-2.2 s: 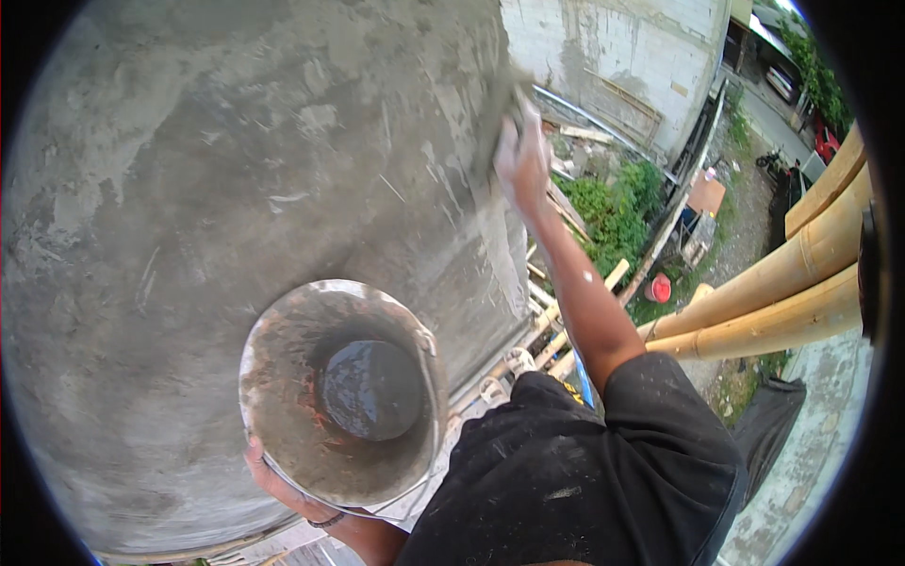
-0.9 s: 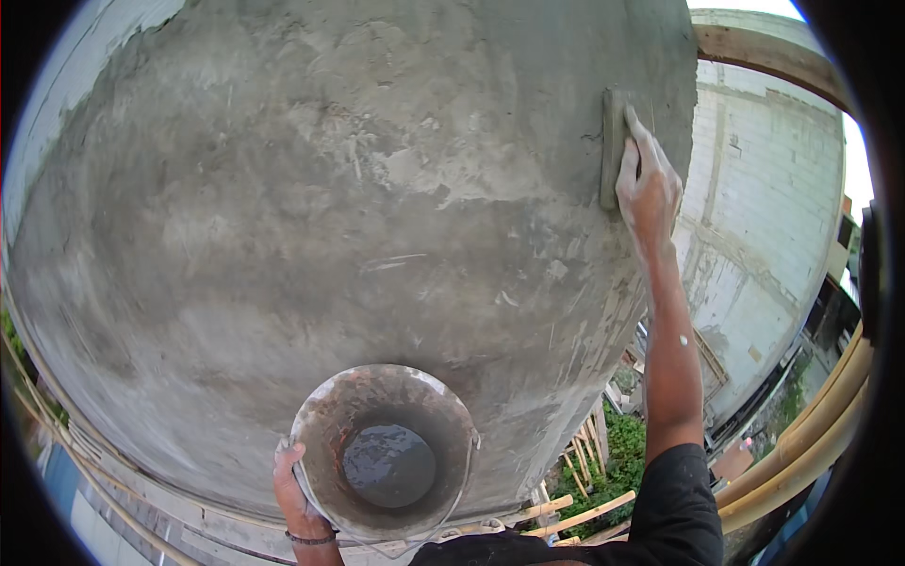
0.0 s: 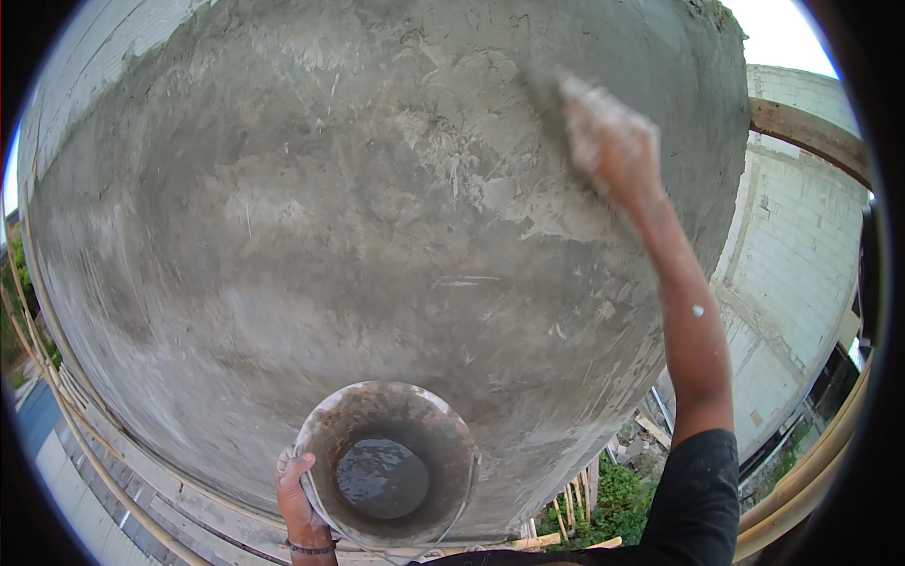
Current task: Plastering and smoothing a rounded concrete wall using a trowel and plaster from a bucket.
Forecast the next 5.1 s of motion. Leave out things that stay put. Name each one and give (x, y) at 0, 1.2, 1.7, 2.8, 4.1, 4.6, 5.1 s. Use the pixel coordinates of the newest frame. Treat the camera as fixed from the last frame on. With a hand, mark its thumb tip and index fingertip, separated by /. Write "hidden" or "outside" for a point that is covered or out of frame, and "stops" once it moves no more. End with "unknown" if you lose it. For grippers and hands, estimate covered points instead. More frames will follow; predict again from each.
plaster-stained bucket with wire handle: (386, 464) (379, 459) (372, 461) (394, 414) (412, 414) (428, 435) (432, 390)
gray rectangular plastering trowel: (557, 120) (574, 135) (412, 463) (435, 339) (484, 278) (455, 458) (517, 150)
left hand: (307, 456)/(308, 441) (313, 458)/(314, 441) (329, 453)/(317, 459) (309, 392)/(315, 383) (322, 393)/(330, 381) (358, 406)/(363, 397) (329, 362)/(334, 369)
right hand: (573, 107)/(554, 86) (582, 119)/(576, 99) (414, 460)/(405, 448) (428, 313)/(431, 319) (496, 279)/(478, 262) (446, 446)/(452, 442) (511, 127)/(500, 126)

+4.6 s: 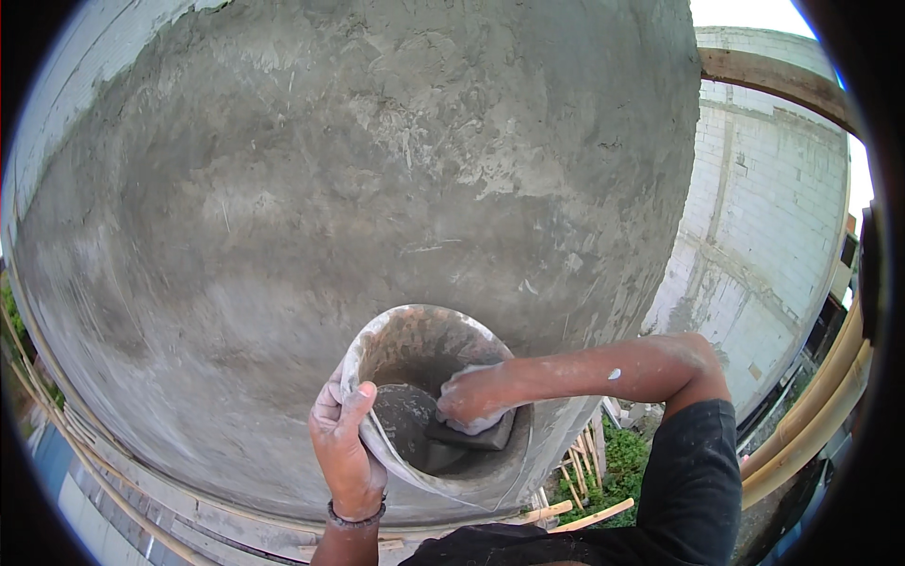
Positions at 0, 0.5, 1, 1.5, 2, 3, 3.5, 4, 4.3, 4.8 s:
plaster-stained bucket with wire handle: (436, 402) (435, 353) (433, 362) (437, 364) (425, 368) (424, 373) (402, 377) (423, 390) (428, 351) (434, 357)
gray rectangular plastering trowel: (464, 429) (492, 111) (441, 79) (477, 15) (453, 54) (535, 101) (460, 383) (447, 443) (476, 295) (554, 115)
left hand: (361, 381)/(365, 371) (328, 338)/(333, 344) (334, 348)/(341, 344) (339, 349)/(345, 343) (327, 357)/(339, 344) (336, 357)/(344, 348) (360, 360)/(348, 370) (367, 375)/(362, 362) (337, 339)/(346, 325) (342, 343)/(355, 330)
right hand: (453, 418)/(459, 413) (483, 89)/(472, 91) (456, 51)/(439, 46) outside (463, 37)/(451, 21) (545, 96)/(537, 73) (462, 374)/(446, 357) (434, 443)/(437, 442) (481, 273)/(459, 266) (569, 102)/(560, 72)

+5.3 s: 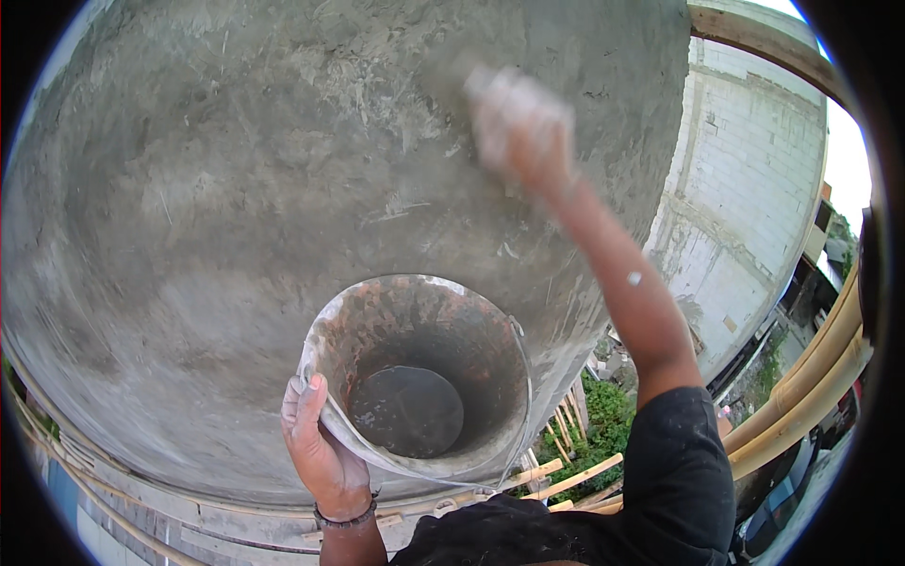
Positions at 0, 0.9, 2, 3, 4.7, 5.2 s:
plaster-stained bucket with wire handle: (417, 376) (411, 378) (428, 373) (421, 394) (397, 357) (400, 356)
gray rectangular plastering trowel: (474, 106) (454, 204) (553, 40) (435, 399) outside outside
left hand: (312, 381)/(315, 361) (308, 382)/(312, 362) (322, 369)/(328, 351) (369, 389)/(353, 352) (297, 357)/(304, 340) (296, 356)/(305, 340)
right hand: (493, 98)/(467, 72) (469, 216)/(447, 208) (565, 5)/outside (429, 395)/(432, 388) outside outside

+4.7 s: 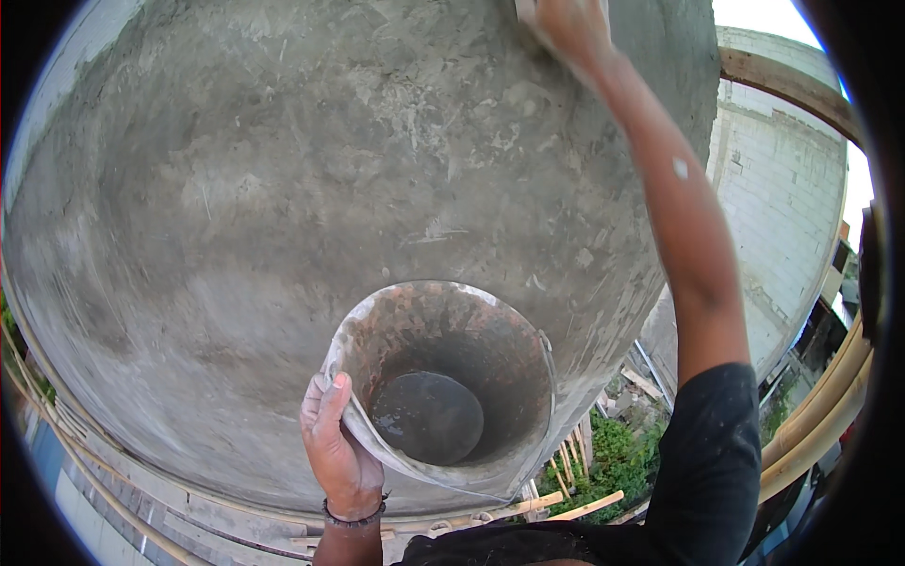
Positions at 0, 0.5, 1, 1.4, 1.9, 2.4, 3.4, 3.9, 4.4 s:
plaster-stained bucket with wire handle: (440, 385) (442, 384) (429, 389) (438, 384) (429, 385) (405, 390) (380, 395) (380, 402) (357, 400)
gray rectangular plastering trowel: (526, 25) (543, 29) (502, 132) (430, 106) outside outside outside outside (420, 55)
left hand: (338, 378)/(345, 362) (338, 378)/(347, 362) (331, 384)/(339, 365) (340, 376)/(344, 373) (334, 381)/(341, 367) (311, 387)/(318, 378) (288, 398)/(294, 391) (284, 403)/(290, 389) (268, 408)/(269, 388)
right hand: outside outside (530, 139)/(507, 111) (460, 67)/(447, 62) outside outside outside outside (431, 25)/(405, 18)

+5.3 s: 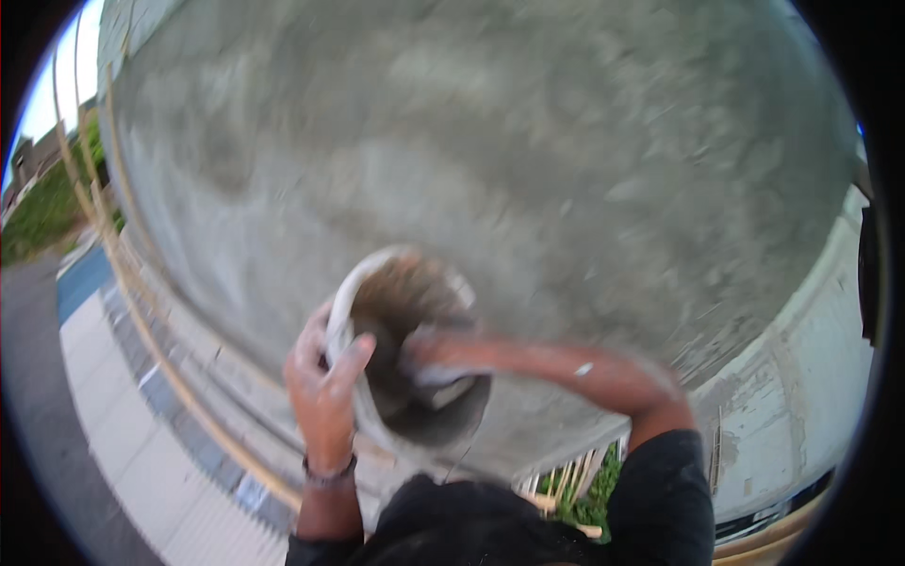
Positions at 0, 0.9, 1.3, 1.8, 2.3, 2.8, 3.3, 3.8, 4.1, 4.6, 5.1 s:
plaster-stained bucket with wire handle: (410, 347) (456, 262) (450, 267) (445, 269) (443, 274) (447, 284) (472, 303) (562, 357) (566, 368) (625, 333) (603, 331)
gray rectangular plastering trowel: (441, 385) outside outside outside outside outside (619, 111) (517, 355) (525, 404) (783, 175) (773, 151)
left hand: (360, 339)/(350, 326) (343, 243)/(356, 224) (345, 250)/(357, 233) (339, 255)/(350, 240) (339, 260)/(351, 245) (339, 263)/(348, 251) (359, 267)/(372, 252) (511, 311)/(510, 289) (519, 320)/(518, 301) (542, 280)/(552, 271) (524, 283)/(533, 269)
right hand: (425, 371)/(419, 373) outside outside outside outside outside (639, 121)/(634, 81) (511, 341)/(515, 337) (514, 385)/(510, 390) (803, 167)/(804, 145) (788, 144)/(800, 120)

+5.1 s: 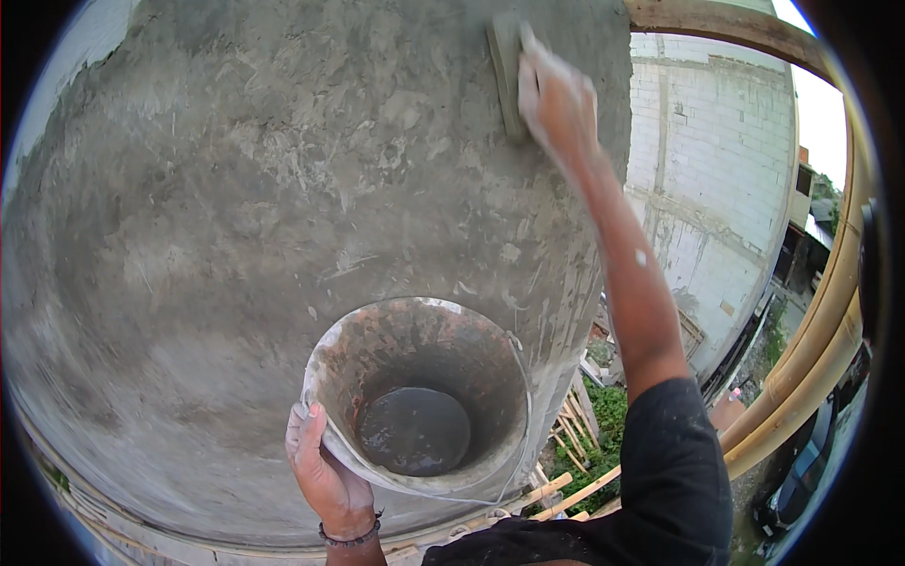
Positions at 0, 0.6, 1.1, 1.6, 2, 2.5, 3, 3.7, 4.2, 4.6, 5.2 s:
plaster-stained bucket with wire handle: (416, 396) (415, 401) (420, 393) (406, 397) (395, 400) (403, 408) (414, 399) (432, 456) (403, 425) (405, 407) (385, 411)
gray rectangular plastering trowel: (511, 78) (509, 74) (502, 25) (495, 41) (484, 13) (514, 30) (532, 210) (436, 441) (425, 363) (452, 3) (428, 123)
right hand: (524, 58)/(526, 23) (521, 49)/(522, 28) outside (511, 21)/outside outside (531, 5)/outside (548, 200)/(547, 163) (418, 435)/(426, 429) (423, 349)/(401, 350) outside (433, 84)/(417, 50)

